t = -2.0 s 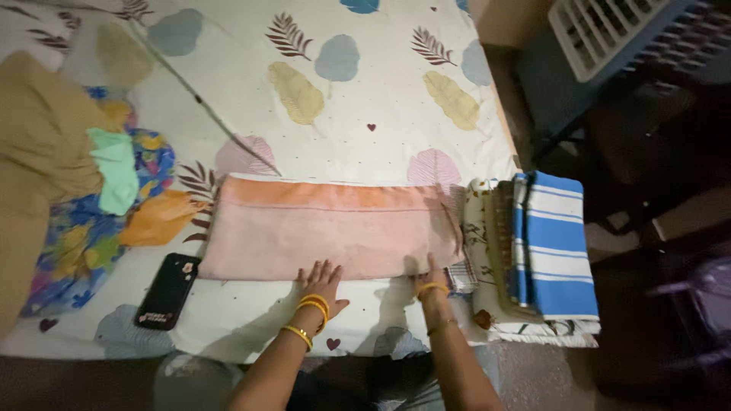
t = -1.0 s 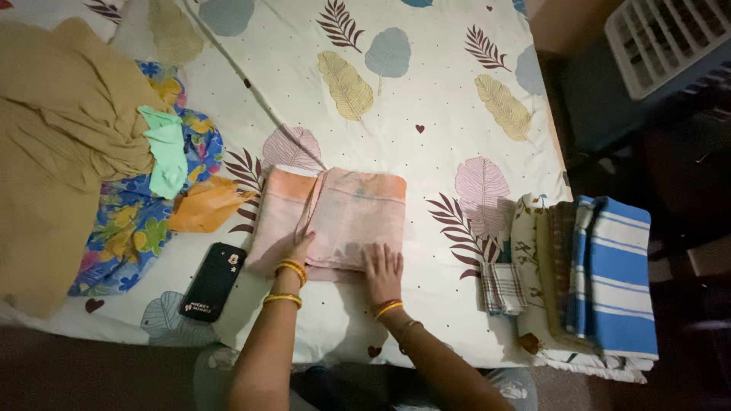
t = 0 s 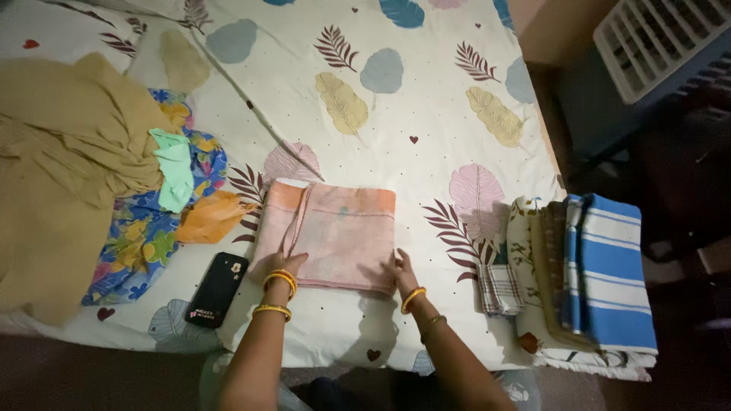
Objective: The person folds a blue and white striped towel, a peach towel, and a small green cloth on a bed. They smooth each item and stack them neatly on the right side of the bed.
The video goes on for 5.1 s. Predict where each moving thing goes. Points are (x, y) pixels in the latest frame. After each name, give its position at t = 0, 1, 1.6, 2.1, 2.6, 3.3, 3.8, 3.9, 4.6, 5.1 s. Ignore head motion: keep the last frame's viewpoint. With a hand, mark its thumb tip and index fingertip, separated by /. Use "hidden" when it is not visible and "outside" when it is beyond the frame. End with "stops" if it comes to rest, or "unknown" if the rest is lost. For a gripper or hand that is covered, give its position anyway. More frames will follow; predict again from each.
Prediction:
peach towel with orange border: (327, 236) (374, 264) (380, 263) (371, 262) (380, 261) (374, 257) stops
left hand: (307, 256)/(292, 258) (354, 291)/(340, 296) (364, 247)/(352, 240) (328, 245)/(323, 226) (345, 247)/(342, 211) (330, 279)/(306, 262) (328, 299)/(308, 269) (329, 295)/(316, 263) (366, 244)/(351, 218) (373, 275)/(355, 248)
right hand: (387, 261)/(396, 246) (444, 278)/(454, 273) (401, 302)/(414, 273) (394, 300)/(402, 274) (389, 299)/(397, 273) (385, 309)/(392, 282) (386, 317)/(392, 291) (388, 309)/(390, 286) (397, 250)/(405, 225) (395, 270)/(406, 245)

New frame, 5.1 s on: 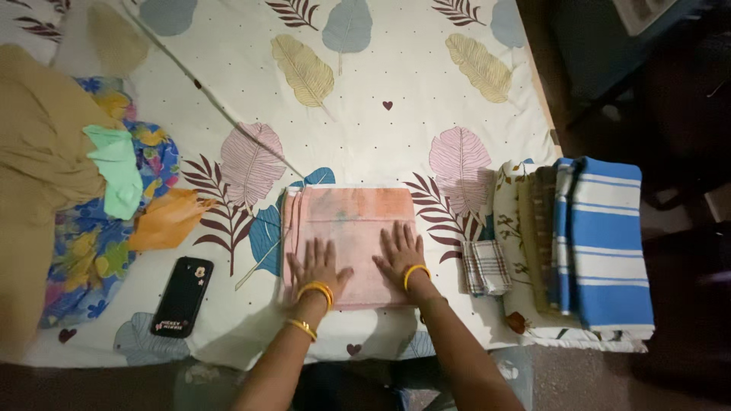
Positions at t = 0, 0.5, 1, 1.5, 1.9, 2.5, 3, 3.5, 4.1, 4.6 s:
peach towel with orange border: (349, 247) (352, 252) (352, 254) (351, 252) (351, 253) (353, 244) (333, 237) (322, 236) (314, 237) (310, 239)
left hand: (349, 267)/(329, 238) (356, 308)/(353, 278) (357, 299)/(356, 280) (356, 299)/(358, 280) (358, 322)/(356, 281) (381, 289)/(372, 258) (356, 313)/(345, 287) (327, 306)/(329, 297) (294, 266)/(290, 276) (285, 271)/(271, 269)
right hand: (375, 258)/(385, 229) (405, 307)/(421, 279) (412, 295)/(423, 271) (414, 282)/(424, 266) (415, 281)/(423, 273) (410, 268)/(418, 258) (341, 264)/(350, 234) (297, 246)/(306, 229) (301, 298)/(297, 283) (339, 265)/(340, 251)

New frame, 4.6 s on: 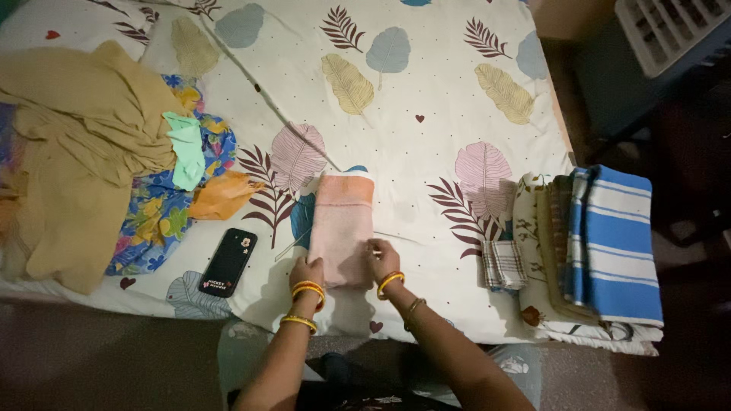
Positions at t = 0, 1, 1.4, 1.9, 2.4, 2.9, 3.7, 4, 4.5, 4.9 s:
peach towel with orange border: (343, 231) (349, 230) (377, 252) (381, 265) (379, 258) (378, 245) (380, 268) (383, 281) (385, 286) (423, 265)
left hand: (319, 258)/(306, 257) (335, 273)/(321, 272) (321, 256)/(324, 253) (335, 247)/(322, 228) (371, 271)/(358, 239) (371, 270)/(357, 240) (343, 287)/(317, 278) (331, 280)/(325, 285) (328, 279)/(328, 276) (355, 249)/(350, 242)
right hand: (368, 255)/(369, 244) (366, 200)/(372, 203) (426, 239)/(423, 241) (442, 263)/(452, 253) (389, 268)/(400, 239) (388, 268)/(401, 238) (417, 262)/(446, 248) (420, 273)/(425, 278) (424, 286)/(420, 280) (463, 274)/(463, 258)

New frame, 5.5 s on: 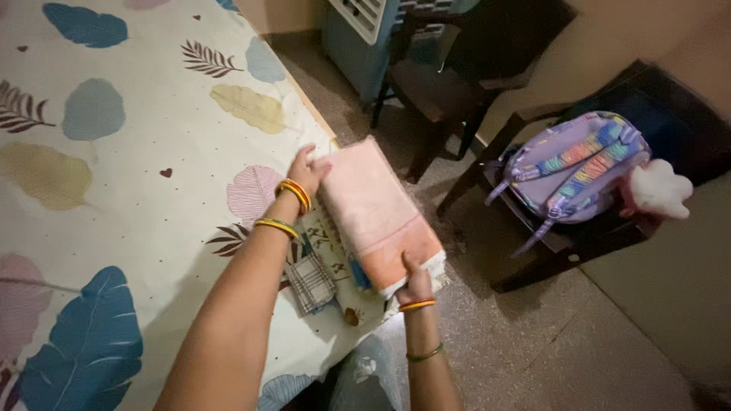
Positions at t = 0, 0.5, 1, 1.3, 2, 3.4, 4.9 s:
peach towel with orange border: (377, 213) (393, 203) (378, 226) (372, 218) stops
small mint green cloth: outside outside outside outside outside outside (52, 409)
left hand: (332, 170)/(314, 148) (350, 155)/(338, 132) (326, 214)/(301, 185) (281, 252)/(251, 226) (42, 360)/outside outside (50, 384)/(64, 357)
right hand: (407, 254)/(406, 241) (415, 258)/(427, 240) (403, 265)/(406, 252) (394, 279)/(393, 275) (169, 322)/(170, 319) (27, 401)/(23, 379) (146, 366)/(144, 365)

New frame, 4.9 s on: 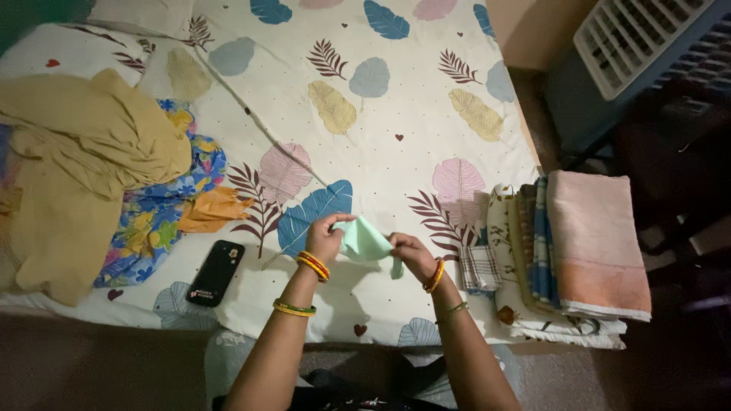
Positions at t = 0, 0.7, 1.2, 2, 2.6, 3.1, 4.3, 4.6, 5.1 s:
small mint green cloth: (367, 242) (374, 270) (364, 260) (367, 265) (370, 267) (361, 254) (362, 252) (363, 253) (374, 266)
left hand: (338, 232)/(352, 220) (324, 250)/(337, 242) (330, 252)/(318, 230) (343, 290)/(340, 291) (345, 298)/(345, 299) (316, 258)/(328, 264) (328, 255)/(321, 257) (331, 258)/(326, 260) (331, 264)/(327, 261)
right hand: (393, 254)/(393, 253) (417, 276)/(417, 268) (414, 254)/(424, 239) (404, 281)/(412, 266) (422, 281)/(422, 285) (410, 239)/(405, 243) (396, 241)/(403, 240) (397, 249)/(397, 246) (421, 264)/(420, 259)

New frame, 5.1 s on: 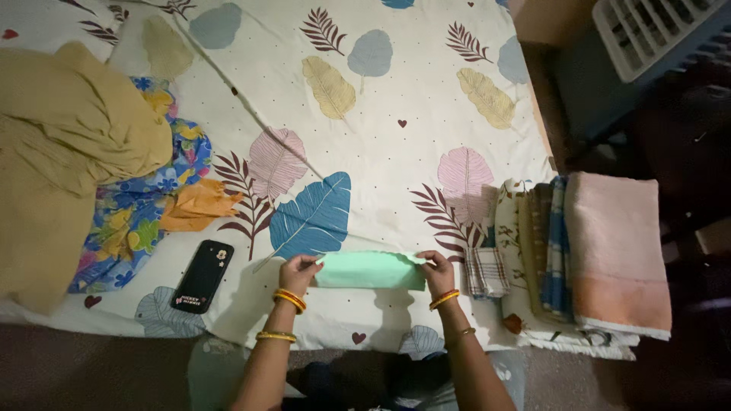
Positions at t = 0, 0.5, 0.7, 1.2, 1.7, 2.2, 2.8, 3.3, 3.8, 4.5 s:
small mint green cloth: (369, 271) (370, 269) (369, 269) (366, 269) (365, 271) (383, 265) (388, 266) (391, 269) stops
left hand: (321, 262)/(316, 258) (355, 275)/(354, 257) (361, 283)/(355, 254) (336, 267)/(316, 249) (333, 274)/(324, 274) (360, 259)/(359, 248) (373, 293)/(374, 262) (393, 310)/(391, 274) (384, 312)/(384, 273) (369, 320)/(361, 266)
right hand: (418, 263)/(418, 258) (388, 270)/(387, 257) (353, 276)/(359, 253) (397, 264)/(417, 248) (400, 277)/(416, 269) (384, 245)/(366, 254) (397, 273)/(395, 265) (406, 270)/(413, 258) (376, 280)/(380, 260) (377, 301)/(378, 276)

